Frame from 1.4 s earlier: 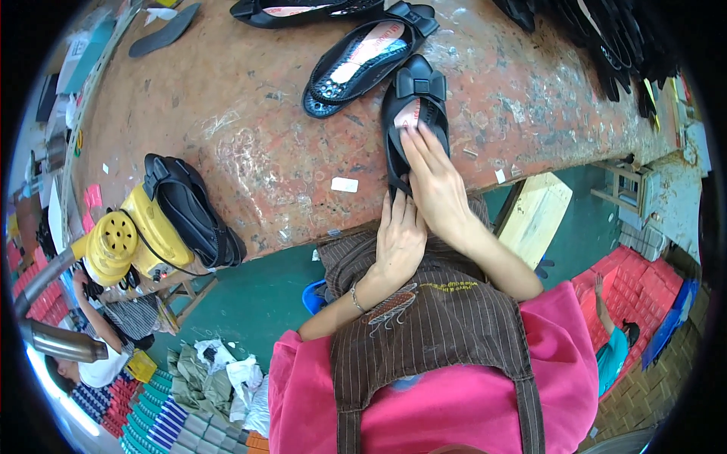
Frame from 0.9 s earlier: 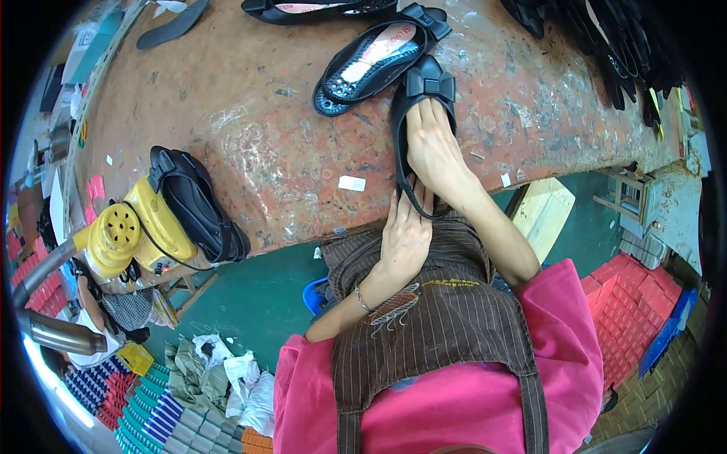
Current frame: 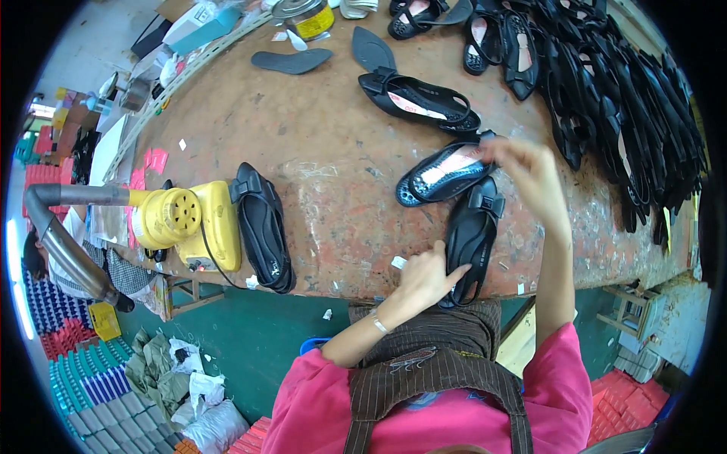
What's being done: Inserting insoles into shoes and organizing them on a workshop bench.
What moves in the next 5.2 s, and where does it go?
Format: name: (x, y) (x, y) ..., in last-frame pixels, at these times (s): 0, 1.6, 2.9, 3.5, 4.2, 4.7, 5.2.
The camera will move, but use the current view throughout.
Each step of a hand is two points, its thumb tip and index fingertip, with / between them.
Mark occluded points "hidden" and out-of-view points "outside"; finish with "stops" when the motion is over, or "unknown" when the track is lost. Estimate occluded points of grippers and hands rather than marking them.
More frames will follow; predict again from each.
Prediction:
black slingback shoe with bow: (471, 238) (260, 222) stops
black slingback shoe with bow: (445, 173) (424, 248) (417, 261) (442, 239) (443, 222) (435, 219) (440, 216)
black insole: (373, 51) (539, 252) (431, 257) (445, 231) (442, 218) stops
left hand: (452, 263)/(435, 259) (386, 224)/(389, 215) (359, 252)/(357, 248) (418, 293)/(410, 297) (443, 310)/(441, 286) (443, 299)/(440, 279) (443, 300)/(443, 280)
right hand: (490, 161)/(480, 153) (540, 235)/(535, 210) (392, 286)/(372, 273) (452, 193)/(473, 162) (436, 249)/(429, 219) (433, 230)/(441, 197) (435, 248)/(435, 214)

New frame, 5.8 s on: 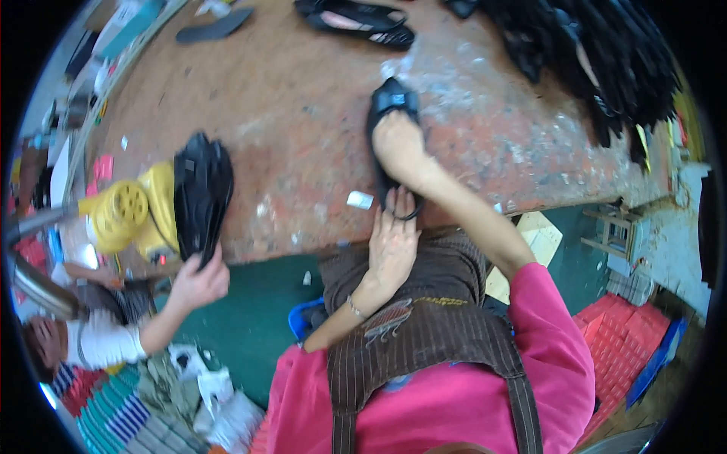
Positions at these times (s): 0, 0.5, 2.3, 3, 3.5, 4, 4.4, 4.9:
black slingback shoe with bow: (395, 142) (364, 146) (217, 184) stops
stack of black shoes: hidden (577, 25) (577, 25) (577, 25) (592, 32) (586, 39) (590, 38) (582, 35)
wooden stool: (534, 241) (534, 241) (509, 246) (495, 273) (514, 281) stops
left hand: (415, 235)/(406, 205) (402, 200)/(385, 178) unknown
right hand: (378, 143)/(381, 132) (361, 157)/(357, 143) (493, 283)/(479, 271) (491, 307)/(485, 303) (654, 106)/(636, 94) (639, 90)/(630, 84) (644, 91)/(635, 83) (637, 86)/(628, 78)

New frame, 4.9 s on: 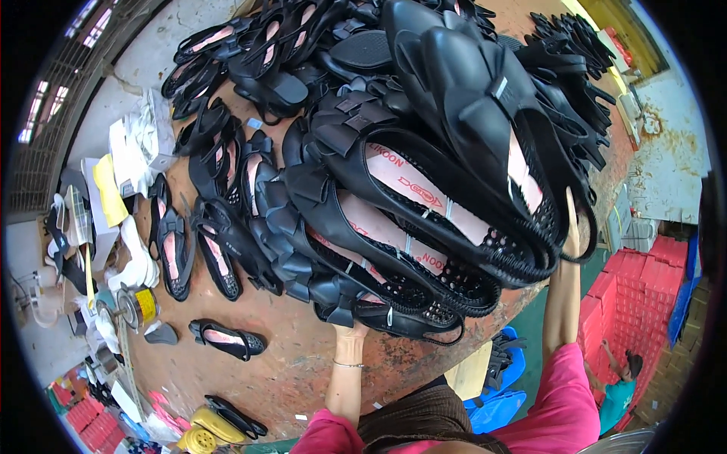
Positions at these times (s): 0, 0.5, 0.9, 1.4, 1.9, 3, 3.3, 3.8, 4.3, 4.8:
stack of black shoes: (415, 187) (347, 270) (275, 359) (238, 346) (260, 326) hidden hidden hidden hidden hidden
bunch of black insoles: (483, 363) (483, 363) (483, 363) (483, 363) (483, 363) (483, 363) (483, 363) (483, 363) (482, 362) (509, 386)
left hand: (318, 299)/(342, 277) (289, 384)/(303, 363) (231, 423)/(234, 404) (204, 410)/(203, 398) (308, 407)/(284, 405) (465, 382)/(477, 376) (468, 384)/(472, 374) (464, 388)/(466, 378) (464, 388)/(466, 378) (469, 389)/(474, 380)
right hand: (529, 213)/(516, 188) (432, 351)/(423, 319) (309, 412)/(288, 402) (296, 394)/(269, 390) (305, 408)/(300, 404) (454, 381)/(458, 377) (475, 369)/(491, 364) (476, 361)/(491, 345) (476, 364)/(486, 356) (510, 397)/(521, 397)

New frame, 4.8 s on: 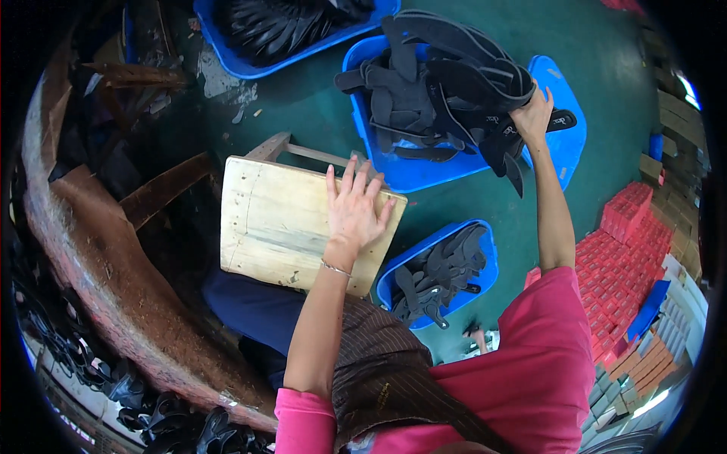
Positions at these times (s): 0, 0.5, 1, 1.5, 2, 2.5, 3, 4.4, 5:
bunch of black insoles: (477, 85) (563, 51) hidden (111, 450) (114, 427) (108, 408) outside stops
black slingback shoe with bow: hidden hidden (209, 425) (209, 425) (209, 425) (209, 425) (212, 420) (265, 422) (265, 422)
black insole: hidden hidden hidden hidden hidden hidden hidden (190, 403) (147, 443)
black slingback shoe with bow: hidden hidden hidden hidden hidden hidden hidden (213, 395) (178, 411)
left hand: (389, 198)/(378, 175) (300, 326)/(288, 304) (295, 427)/(285, 426) (294, 433)/(297, 438) (291, 434)/(295, 441) (277, 442)/(271, 446) (226, 413)/(222, 409) (298, 441)/(297, 443) (259, 436)/(264, 447)
right hand: (507, 95)/(522, 73) (610, 43)/(619, 29) unknown

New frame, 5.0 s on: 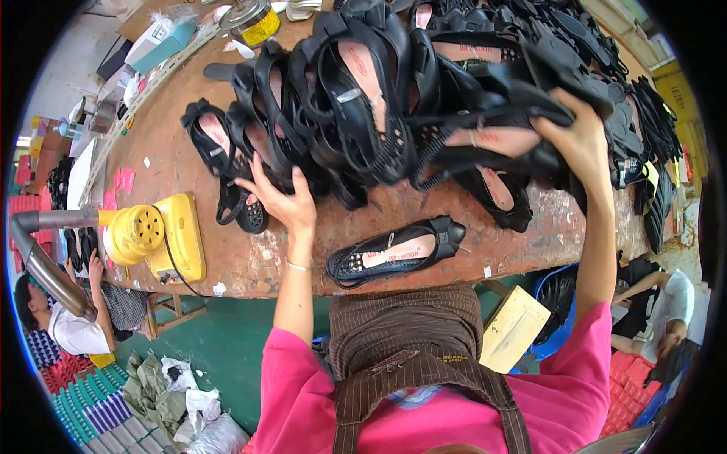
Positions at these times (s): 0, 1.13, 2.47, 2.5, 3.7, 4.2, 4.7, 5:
stack of black shoes: (318, 119) (305, 167) stops
black slingback shoe with bow: (395, 252) (395, 252) (391, 259) (390, 260) (338, 253) (346, 248) (337, 248) (332, 258)
black insole: (557, 85) (426, 258) (403, 252) (402, 253) (339, 259) (341, 252) (338, 262) (336, 268)
black slingback shoe with bow: (488, 140) (442, 189) stops
left hand: (297, 167)/(255, 154) (325, 291)/(309, 272) (326, 266)/(325, 272) (326, 266)/(325, 273) (393, 313)/(381, 294) (390, 309)/(380, 286) (387, 308)/(373, 285) (340, 323)/(334, 315)
right hand: (538, 120)/(545, 102) (408, 275)/(404, 239) (375, 291)/(359, 280) (379, 289)/(364, 278) (346, 273)/(330, 255) (345, 271)/(327, 237) (326, 245)/(333, 241) (390, 304)/(376, 300)

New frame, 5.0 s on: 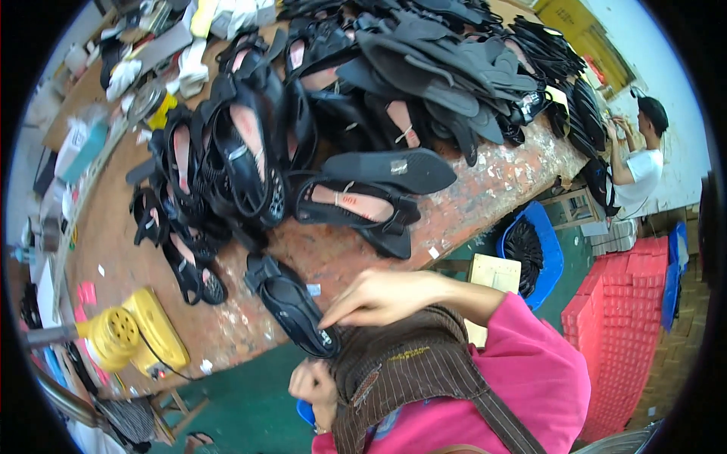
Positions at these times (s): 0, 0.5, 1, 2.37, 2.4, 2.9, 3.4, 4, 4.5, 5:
black slingback shoe with bow: (291, 304) (219, 359) (194, 347) stops
black insole: (298, 311) (222, 362) (194, 352) stops
black slingback shoe with bow: (352, 204) (352, 204) (352, 204) (323, 298) (323, 298) (326, 295) (307, 276) (310, 265) stops
black insole: hidden (395, 67) (497, 156) (317, 292) (317, 292) (323, 290) (300, 276) (304, 275) (306, 270) hidden
left hand: (322, 357)/(313, 352) (217, 376)/(210, 369) (317, 263)/(327, 240) (278, 325)/(257, 314) (278, 324)/(258, 315) (262, 312)/(263, 314) (311, 336)/(313, 347) (354, 322)/(338, 305) stops
right hand: (347, 316)/(334, 319) (428, 93)/(426, 71) (517, 171)/(486, 123) (308, 313)/(292, 308) (308, 313)/(292, 308) (306, 325)/(288, 319) (302, 253)/(296, 220) (314, 277)/(292, 254) (316, 286)/(304, 254) (297, 271)/(288, 246)

